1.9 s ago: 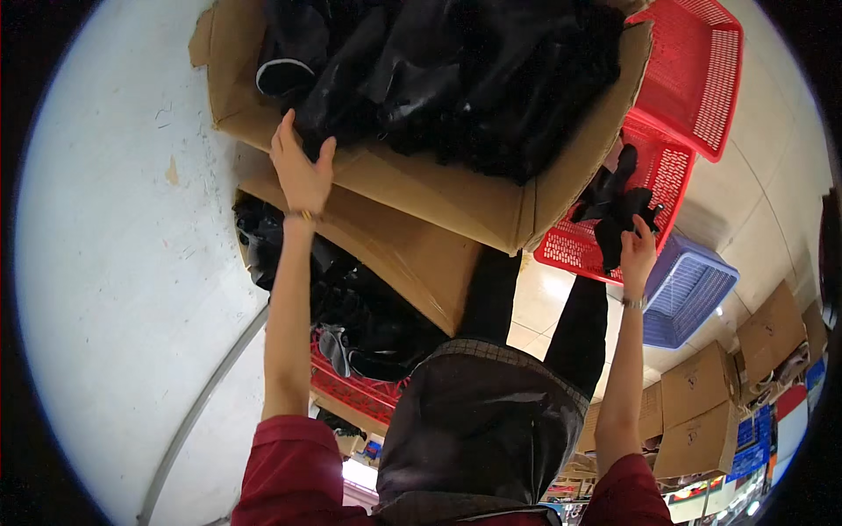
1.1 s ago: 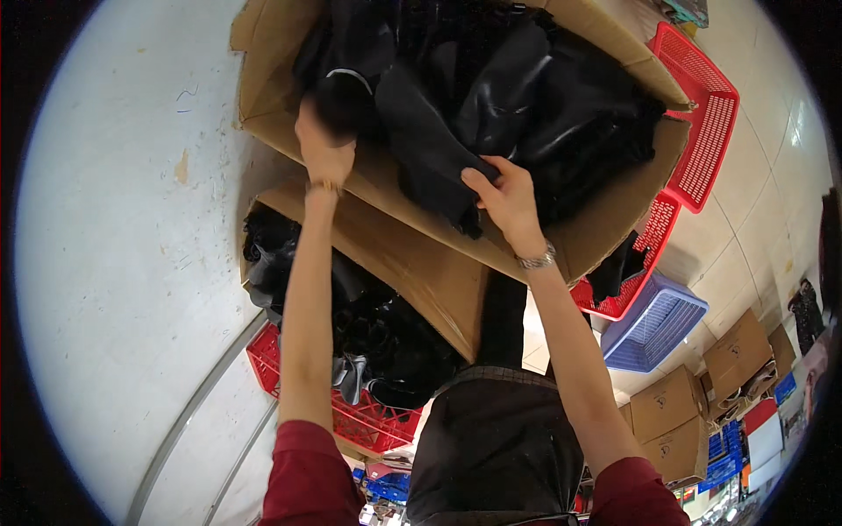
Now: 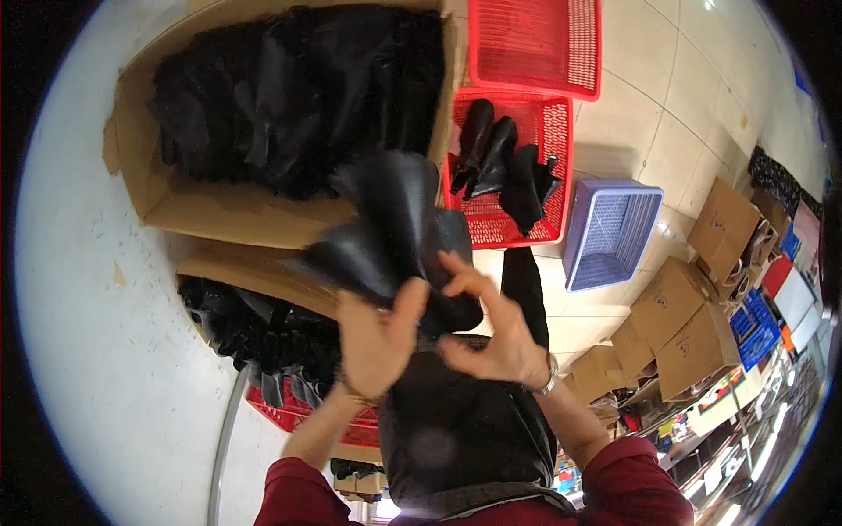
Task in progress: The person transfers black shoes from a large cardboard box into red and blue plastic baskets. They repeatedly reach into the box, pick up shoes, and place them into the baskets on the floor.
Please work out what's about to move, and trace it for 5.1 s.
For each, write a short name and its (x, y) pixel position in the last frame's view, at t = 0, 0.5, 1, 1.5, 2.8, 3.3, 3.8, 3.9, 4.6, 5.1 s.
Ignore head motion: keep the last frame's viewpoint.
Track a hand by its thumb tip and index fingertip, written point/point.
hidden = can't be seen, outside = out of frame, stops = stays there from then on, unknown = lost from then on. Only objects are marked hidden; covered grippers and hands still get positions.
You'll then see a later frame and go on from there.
black rubber boot: (405, 230) (520, 159) (515, 167) (515, 167) (515, 167) hidden hidden hidden hidden hidden
bunch of black rubber boots: hidden (320, 103) (320, 103) (321, 106) (503, 247) (517, 155) (515, 143) stops
bunch of black rubber boots: hidden hidden hidden hidden hidden hidden (332, 46) (332, 46) (297, 71) (287, 52)
left hand: (418, 284)/(399, 258) (404, 171)/(391, 146) (390, 120)/(364, 96) (229, 121)/(197, 104) (467, 301)/(450, 260) (518, 243)/(531, 233) (355, 99)/(346, 74) (311, 90)/(288, 72) (307, 99)/(275, 91) (252, 147)/(223, 145)
right hand: (450, 343)/(452, 283) (513, 202)/(522, 166) (502, 169)/(502, 148) (381, 113)/(447, 66) (587, 263)/(588, 252) (514, 188)/(538, 156) (364, 89)/(419, 44) (364, 78)/(410, 42) (337, 73)/(355, 52) (318, 97)/(344, 52)

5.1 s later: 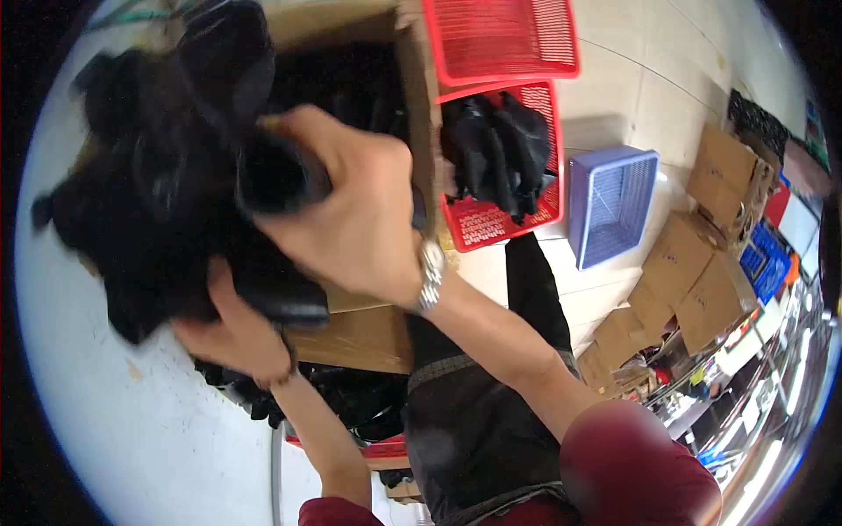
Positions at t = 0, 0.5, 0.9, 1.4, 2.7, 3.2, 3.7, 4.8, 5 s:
bunch of black rubber boots: (197, 184) (503, 165) (494, 166) (475, 206) (475, 206) hidden hidden hidden hidden
bunch of black rubber boots: hidden (339, 161) (339, 161) (339, 161) (314, 182) (506, 180) (493, 152) (476, 164) (476, 164)
bunch of black rubber boots: hidden hidden hidden hidden hidden (243, 218) (243, 218) (284, 210) (482, 211)
left hand: (216, 256)/(188, 257) (492, 218)/(457, 196) (511, 240)/(494, 213) (313, 209)/(305, 183) (317, 244)/(293, 221) (485, 208)/(458, 160) (519, 254)/(522, 223) (319, 273)/(299, 259) (490, 290)/(468, 265)
right hand: (263, 195)/(275, 129) (514, 215)/(548, 182) (506, 214)/(534, 186) (469, 254)/(465, 231) (381, 232)/(393, 166) (561, 215)/(576, 179) (525, 193)/(542, 164) (508, 190)/(540, 164) (512, 196)/(540, 166)

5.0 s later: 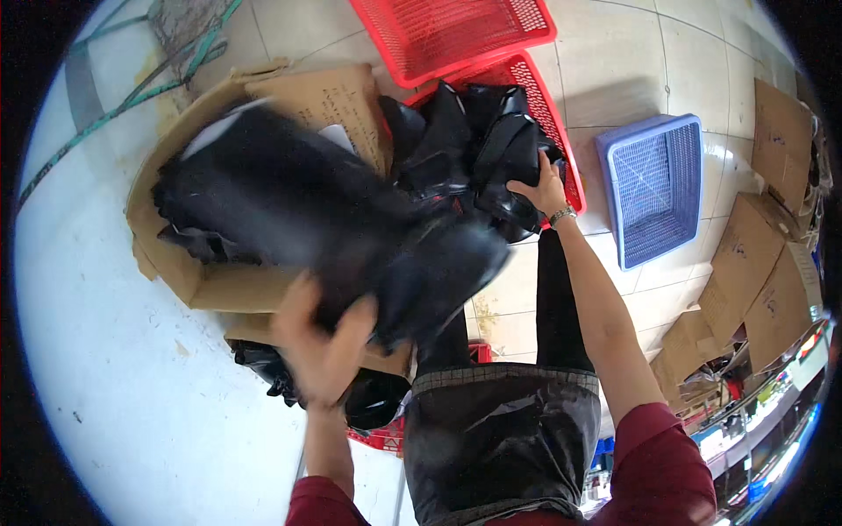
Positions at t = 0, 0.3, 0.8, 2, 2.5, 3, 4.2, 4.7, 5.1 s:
red plastic basket: (489, 145) (489, 145) (489, 145) (614, 77) (617, 24) (617, 24) (617, 24) (617, 24) hidden
red plastic basket: (450, 29) (450, 29) (450, 29) (425, 20) (484, 120) (392, 139) stops
bunch of black rubber boots: (476, 151) (476, 151) (595, 193) (640, 69) (635, 21) (635, 21) hidden hidden hidden
bunch of black rubber boots: (335, 224) (408, 151) (566, 104) hidden hidden hidden hidden hidden hidden
bunch of black rubber boots: hidden hidden hidden hidden (298, 176) (298, 176) (258, 273) (485, 163) (356, 175)
left hand: (354, 300)/(335, 275) (428, 171)/(387, 160) (574, 137)/(549, 115) (482, 29)/outside (554, 237)/(557, 223) (265, 232)/(247, 214) (275, 214)/(268, 218) (414, 255)/(374, 220) (260, 243)/(236, 234)
right hand: (508, 187)/(542, 149) (548, 153)/(567, 133) (624, 174)/(621, 168) (609, 67)/(634, 91) (627, 114)/(627, 99) (281, 236)/(282, 216) (334, 291)/(326, 244) (544, 192)/(552, 160) (473, 164)/(471, 140)

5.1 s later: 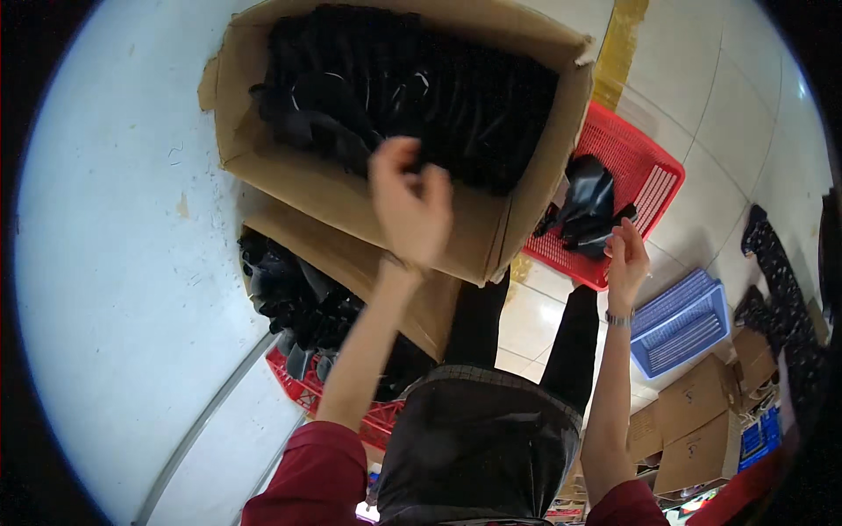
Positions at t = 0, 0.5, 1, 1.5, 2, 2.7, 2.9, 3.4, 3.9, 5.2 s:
bunch of black rubber boots: (375, 85) (375, 85) (370, 75) (388, 75) (342, 85) (612, 198) (597, 198) hidden hidden hidden
bunch of black rubber boots: hidden hidden hidden hidden hidden (335, 77) (335, 77) (329, 73) (360, 66) (596, 191)
left hand: (434, 170)/(414, 141) (385, 167)/(382, 139) (345, 85)/(327, 65) (379, 75)/(342, 56) (317, 139)/(280, 118) (476, 215)/(478, 187) (314, 100)/(316, 72) (293, 98)/(279, 86) (329, 64)/(308, 55) (566, 292)/(585, 283)
right hand: (618, 236)/(625, 219) (396, 129)/(393, 109) (364, 64)/(394, 23) (382, 64)/(403, 41) (385, 138)/(402, 66) (602, 226)/(624, 199) (649, 197)/(652, 186) (323, 65)/(369, 12) (348, 55)/(392, 7) (593, 222)/(627, 190)

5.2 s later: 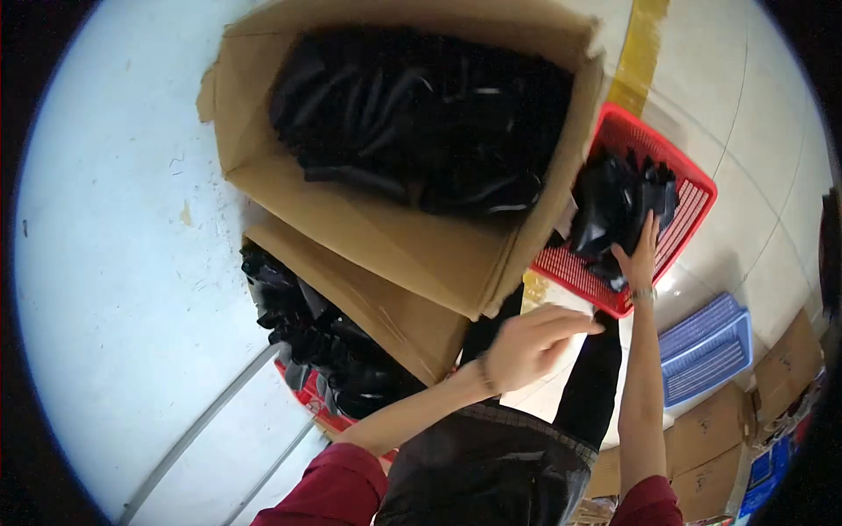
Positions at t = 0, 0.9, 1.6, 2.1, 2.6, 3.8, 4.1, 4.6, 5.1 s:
bunch of black rubber boots: (621, 210) hidden (603, 196) hidden hidden hidden hidden hidden hidden
black rubber boot: (296, 85) (289, 69) (650, 213) (628, 235) (628, 235) hidden hidden hidden hidden
black rubber boot: (362, 181) (362, 181) (362, 181) (362, 181) (366, 161) (567, 324) (550, 313) (570, 299) (490, 160)
left hand: (571, 334)/(593, 326) (295, 62)/(287, 59) (637, 314)/(628, 265) (344, 189)/(353, 154) (337, 177)/(357, 164) (476, 190)/(487, 156) (465, 183)/(466, 159) (462, 209)/(470, 185) (437, 158)/(400, 125)
right hand: (616, 246)/(654, 210) (563, 120)/(562, 87) (626, 255)/(664, 228) (622, 272)/(640, 236) (468, 299)/(501, 240) (537, 357)/(540, 343) (517, 350)/(525, 335) (527, 344)/(542, 325) (511, 195)/(513, 167)

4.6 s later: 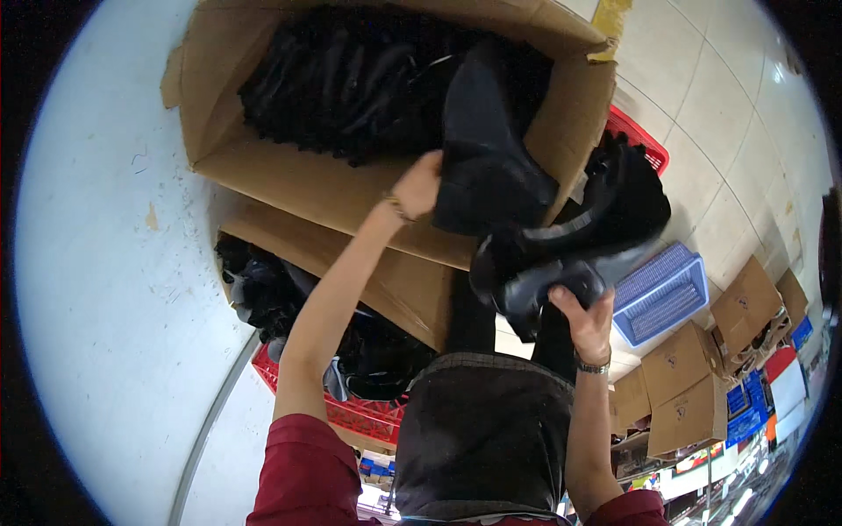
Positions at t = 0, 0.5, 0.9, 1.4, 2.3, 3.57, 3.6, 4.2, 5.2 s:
red plastic basket: (629, 151) (629, 151) (629, 151) (629, 151) (629, 151) (629, 151) (629, 151) (629, 151) (588, 208)
black rubber boot: (572, 250) (478, 133) hidden hidden hidden hidden hidden hidden hidden
bunch of black rubber boots: (382, 85) (382, 85) (382, 85) (382, 85) (368, 94) (580, 226) (610, 249) (560, 188) (563, 183)
left hand: (460, 179)/(462, 156) (416, 132)/(377, 101) (522, 186)/(520, 163) (356, 138)/(351, 125) (350, 127)/(328, 108) (446, 333)/(446, 298) (499, 355)/(515, 327) (565, 182)/(557, 140) (577, 170)/(600, 134)
right hand: (551, 290)/(558, 272) (507, 165)/(507, 140) (417, 112)/(407, 88) (366, 102)/(420, 97) (370, 120)/(428, 100) (557, 346)/(644, 254) (584, 357)/(653, 282) (571, 236)/(595, 224) (545, 257)/(547, 245)

